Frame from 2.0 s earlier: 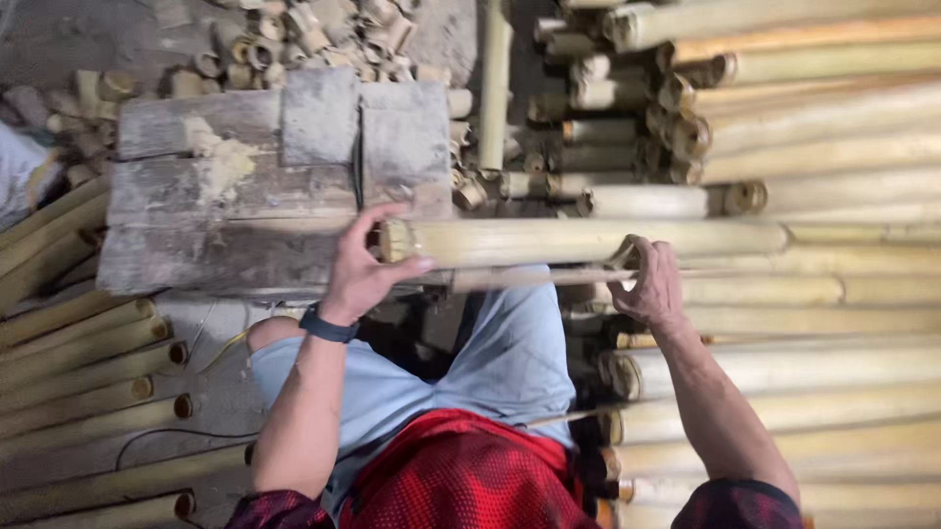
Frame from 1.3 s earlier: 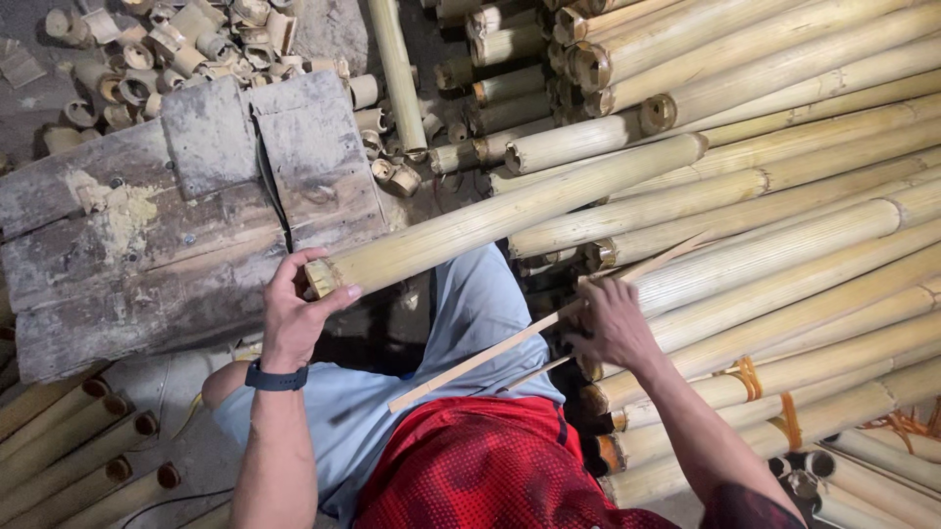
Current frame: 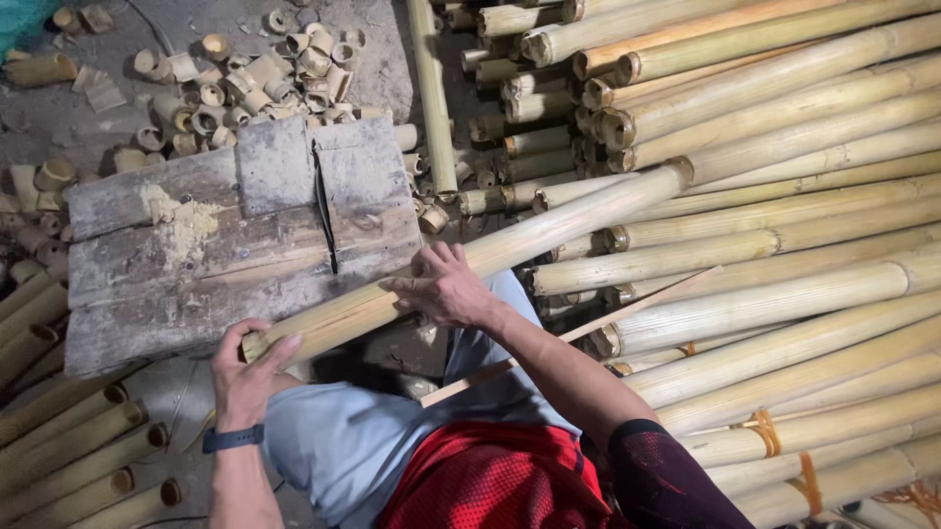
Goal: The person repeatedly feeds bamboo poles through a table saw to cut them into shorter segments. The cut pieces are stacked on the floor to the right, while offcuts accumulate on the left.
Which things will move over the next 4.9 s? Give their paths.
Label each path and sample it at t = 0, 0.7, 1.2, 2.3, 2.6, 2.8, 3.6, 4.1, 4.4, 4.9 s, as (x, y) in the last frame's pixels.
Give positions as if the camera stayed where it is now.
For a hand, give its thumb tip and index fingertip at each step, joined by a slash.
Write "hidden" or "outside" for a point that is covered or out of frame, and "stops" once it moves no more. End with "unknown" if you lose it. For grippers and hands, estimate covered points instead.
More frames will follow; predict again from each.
thick bamboo pole: (470, 260) (528, 243) (538, 209) (524, 198) (521, 204) (531, 219) (423, 286) (407, 299) (419, 295) (486, 261)
left hand: (291, 342)/(270, 328) (332, 251)/(303, 225) (447, 251)/(421, 205) (433, 238)/(412, 195) (445, 249)/(413, 209) (378, 265)/(314, 260) (301, 308)/(300, 297) (262, 317)/(272, 311) (283, 309)/(286, 305) (242, 307)/(210, 308)
right hand: (404, 311)/(385, 285) (592, 256)/(586, 216) (587, 231)/(582, 182) (569, 213)/(571, 165) (573, 218)/(572, 169) (570, 233)/(569, 189) (488, 280)/(485, 250) (515, 270)/(512, 256) (507, 286)/(506, 255) (480, 291)/(482, 242)

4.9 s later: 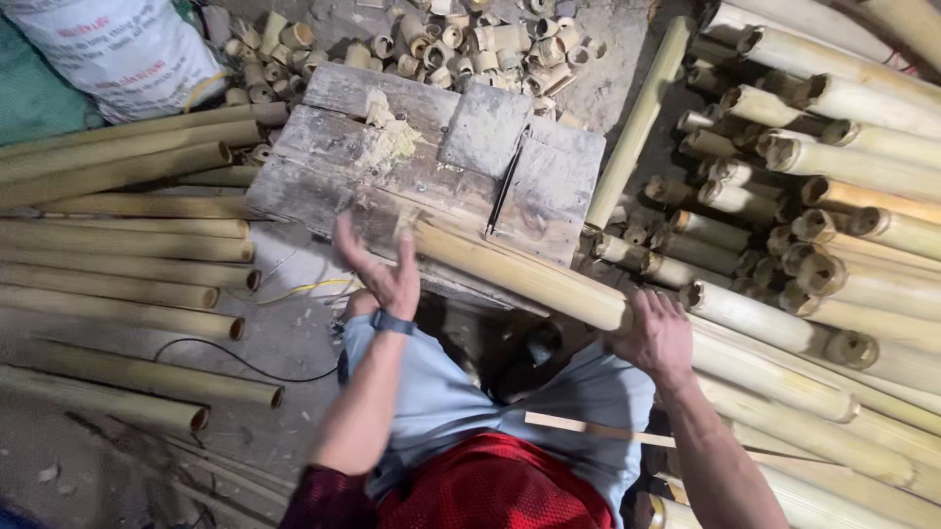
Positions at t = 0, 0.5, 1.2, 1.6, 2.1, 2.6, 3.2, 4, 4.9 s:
thick bamboo pole: (625, 314) (661, 275) (661, 258) (664, 252) (665, 241) (665, 243) (691, 286) (639, 310) (618, 318)
short bamboo tube offcut: hidden hidden hidden hidden hidden hidden (477, 211) outside hidden
left hand: (412, 232)/(386, 217) (468, 208)/(467, 193) (484, 169)/(473, 173) (486, 165)/(477, 175) (485, 170)/(477, 177) (486, 184)/(477, 186) (485, 211)/(479, 191) (463, 228)/(444, 176) (466, 277)/(446, 261)
right hand: (601, 338)/(632, 295) (629, 296)/(649, 247) (636, 270)/(664, 233) (628, 266)/(661, 223) (627, 266)/(658, 219) (623, 267)/(658, 228) (641, 261)/(683, 280) (609, 306)/(641, 300) (582, 343)/(579, 347)

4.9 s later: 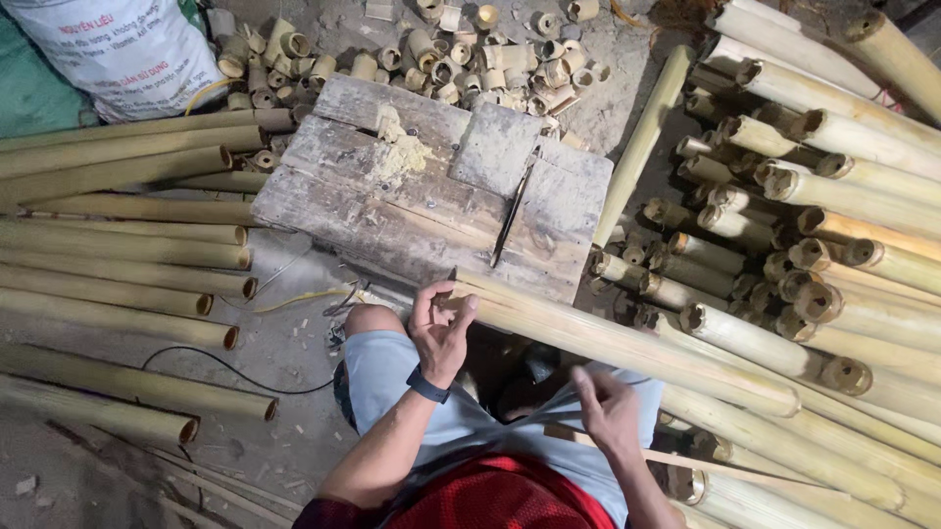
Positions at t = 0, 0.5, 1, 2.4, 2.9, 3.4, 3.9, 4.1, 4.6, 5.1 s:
thick bamboo pole: (625, 347) (736, 291) (734, 175) (673, 296) (673, 288) (681, 281) (680, 282) (684, 283) (696, 287) (663, 323)
bamboo ring offcut: hidden hidden hidden hidden hidden hidden hidden hidden (483, 233) (477, 262)
left hand: (473, 302)/(453, 286) (512, 232)/(490, 211) (610, 258)/(597, 177) (580, 290)/(580, 239) (590, 284)/(586, 229) (602, 284)/(604, 235) (592, 291)/(601, 244) (603, 286)/(592, 231) (574, 286)/(576, 228) (500, 289)/(496, 237)
right hand: (585, 367)/(580, 370) (776, 301)/(764, 293) (674, 238)/(710, 180) (641, 315)/(656, 272) (646, 306)/(663, 261) (663, 308)/(697, 275) (664, 307)/(695, 269) (671, 310)/(690, 266) (663, 311)/(689, 276) (656, 356)/(667, 315)

